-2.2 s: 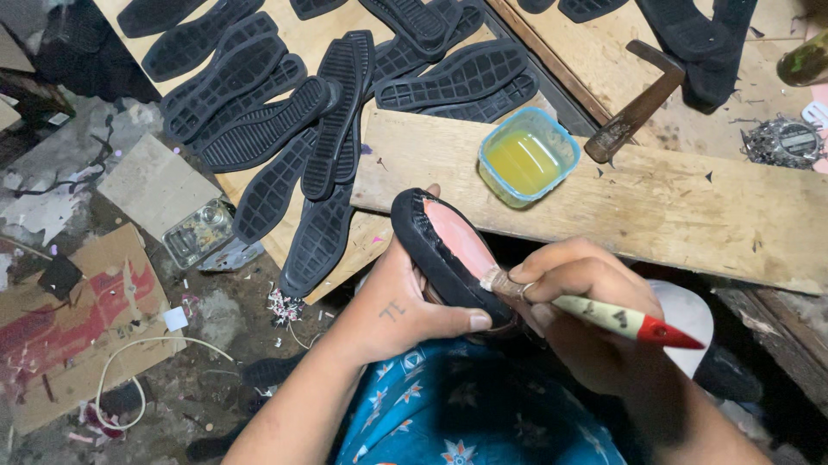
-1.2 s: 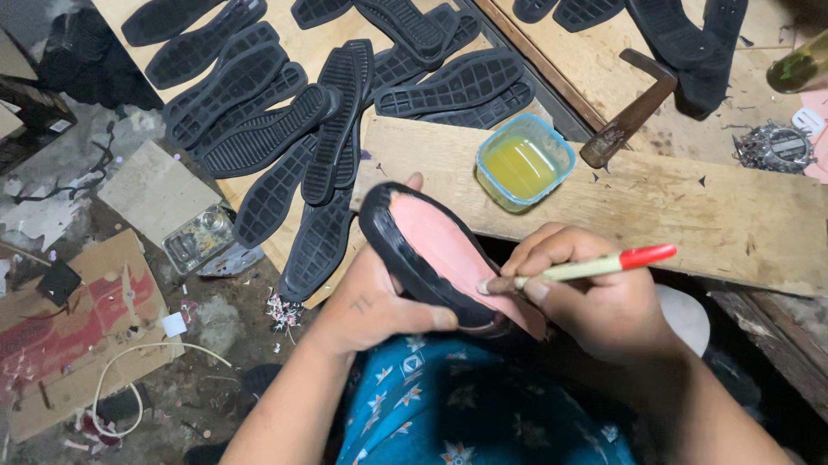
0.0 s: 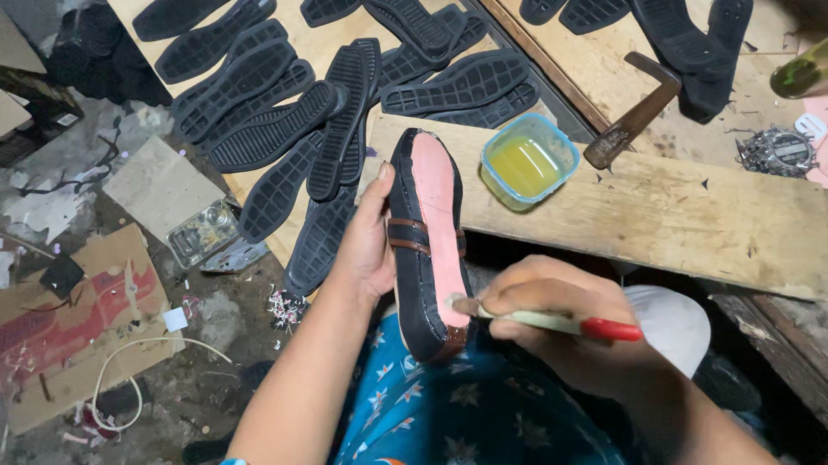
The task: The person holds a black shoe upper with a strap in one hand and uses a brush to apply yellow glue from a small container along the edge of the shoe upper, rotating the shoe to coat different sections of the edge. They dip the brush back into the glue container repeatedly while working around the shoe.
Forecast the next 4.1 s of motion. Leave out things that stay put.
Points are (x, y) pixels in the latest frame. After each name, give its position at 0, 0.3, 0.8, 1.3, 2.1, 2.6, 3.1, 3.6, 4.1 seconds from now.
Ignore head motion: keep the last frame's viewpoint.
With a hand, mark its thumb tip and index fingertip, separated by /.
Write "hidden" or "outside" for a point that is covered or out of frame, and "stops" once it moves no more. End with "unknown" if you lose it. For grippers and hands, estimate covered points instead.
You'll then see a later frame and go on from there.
black strapped shoe with pink bottom: (427, 243) (446, 257) (425, 261) (416, 278) (412, 267) (408, 260) (454, 212) (535, 212) outside
glue brush with red-tipped handle: (546, 320) (539, 238) (695, 225) (717, 213) (617, 200) (600, 201) (610, 204) stops
left hand: (385, 168)/(439, 187) (414, 179)/(456, 186) (401, 180)/(471, 193) (405, 196)/(480, 211) (380, 192)/(457, 192) (367, 185)/(447, 176) (373, 160)/(434, 140) (480, 172)/(487, 118) (457, 192)/(490, 177)
right hand: (503, 330)/(500, 309) (508, 258)/(505, 244) (703, 236)/(670, 227) (733, 223)/(696, 220) (595, 206)/(620, 189) (593, 205)/(630, 185) (502, 349)/(513, 243) (595, 320)/(593, 250) outside

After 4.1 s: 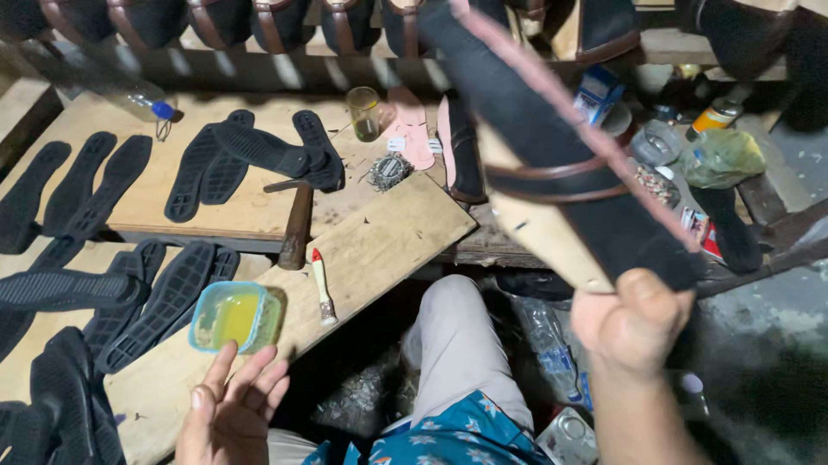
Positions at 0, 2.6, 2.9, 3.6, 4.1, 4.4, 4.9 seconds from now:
black strapped shoe with pink bottom: (563, 155) (665, 29) (665, 29) (665, 29) hidden hidden hidden
black strapped shoe with pink bottom: hidden hidden hidden (337, 392) (215, 464) outside outside
glue brush with red-tipped handle: (322, 285) (322, 285) (322, 285) (322, 285) (336, 270) (302, 248) (233, 281)

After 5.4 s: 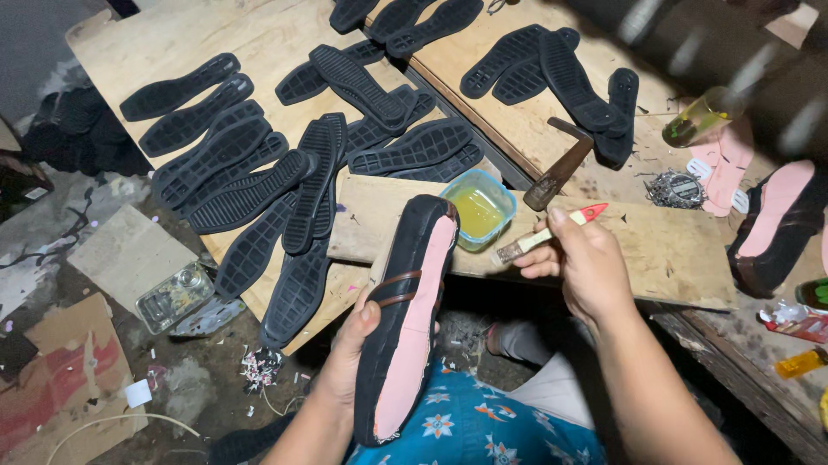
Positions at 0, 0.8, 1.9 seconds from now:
black strapped shoe with pink bottom: (404, 316) (429, 318) (421, 313)
glue brush with red-tipped handle: (549, 234) (549, 275) (530, 289)
left hand: (366, 305)/(413, 286) (404, 318)/(419, 274) (411, 319)/(407, 268)
right hand: (551, 213)/(535, 223) (532, 279)/(535, 258) (509, 293)/(514, 273)

